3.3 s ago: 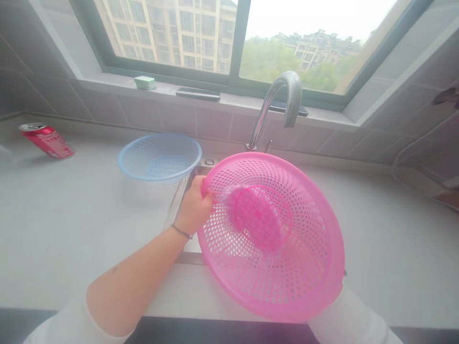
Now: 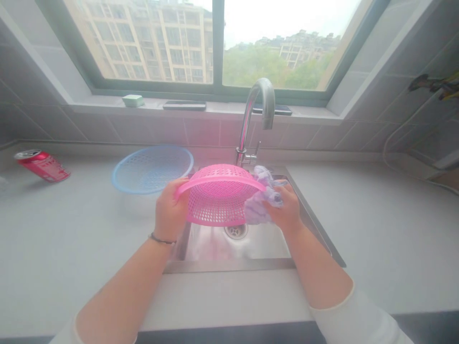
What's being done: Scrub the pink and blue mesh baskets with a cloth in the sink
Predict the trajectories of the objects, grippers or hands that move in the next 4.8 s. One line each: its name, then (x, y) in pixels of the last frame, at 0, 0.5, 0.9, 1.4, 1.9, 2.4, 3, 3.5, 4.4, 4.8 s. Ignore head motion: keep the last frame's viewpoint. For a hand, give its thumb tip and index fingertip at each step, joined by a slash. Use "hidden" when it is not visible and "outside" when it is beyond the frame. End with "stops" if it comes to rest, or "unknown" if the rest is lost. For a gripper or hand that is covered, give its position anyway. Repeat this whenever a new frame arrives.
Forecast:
pink mesh basket: (221, 194) (221, 199) (223, 197) (219, 196) (223, 201) (218, 192) (218, 196) (225, 186) (235, 204) (230, 211)
purple and white checked cloth: (261, 195) (249, 196) (260, 196) (250, 193) (253, 193) (256, 196) (248, 196) (273, 193) (231, 213) (231, 213)
left hand: (188, 188)/(187, 181) (200, 200)/(214, 192) (194, 191)/(198, 185) (196, 197)/(204, 184) (199, 201)/(204, 189) (186, 187)/(188, 179) (193, 193)/(199, 182) (190, 187)/(188, 179) (221, 213)/(215, 196) (222, 221)/(215, 216)
right hand: (261, 195)/(263, 193) (247, 201)/(252, 203) (261, 193)/(264, 194) (250, 197)/(257, 198) (254, 195)/(258, 198) (258, 194)/(260, 191) (250, 198)/(255, 199) (291, 178)/(292, 179) (211, 223)/(209, 206) (226, 228)/(223, 219)

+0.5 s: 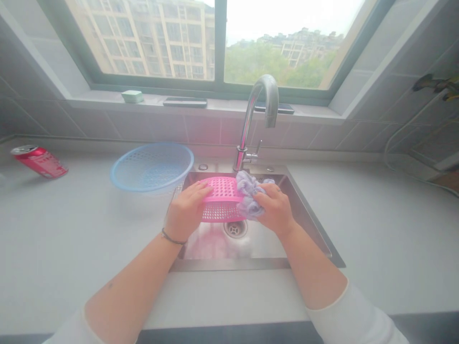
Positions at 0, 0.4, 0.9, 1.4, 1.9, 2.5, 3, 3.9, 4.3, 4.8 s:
pink mesh basket: (222, 198) (224, 195) (220, 195) (224, 199) (219, 190) (218, 195) (226, 184) (235, 202) (230, 210) (237, 201)
purple and white checked cloth: (250, 195) (262, 195) (252, 192) (255, 193) (258, 195) (250, 195) (276, 192) (232, 212) (232, 212) (244, 207)
left hand: (201, 199)/(214, 191) (195, 189)/(198, 184) (196, 195)/(204, 182) (200, 199)/(205, 188) (187, 185)/(188, 177) (193, 192)/(200, 181) (190, 185)/(188, 177) (221, 212)/(215, 194) (222, 220)/(215, 215) (214, 206)/(205, 205)
right hand: (248, 200)/(253, 202) (262, 192)/(265, 193) (251, 196)/(258, 197) (255, 194)/(258, 197) (259, 193)/(261, 190) (250, 197)/(256, 198) (293, 178)/(294, 179) (211, 222)/(209, 205) (226, 227)/(223, 218) (238, 227)/(238, 201)

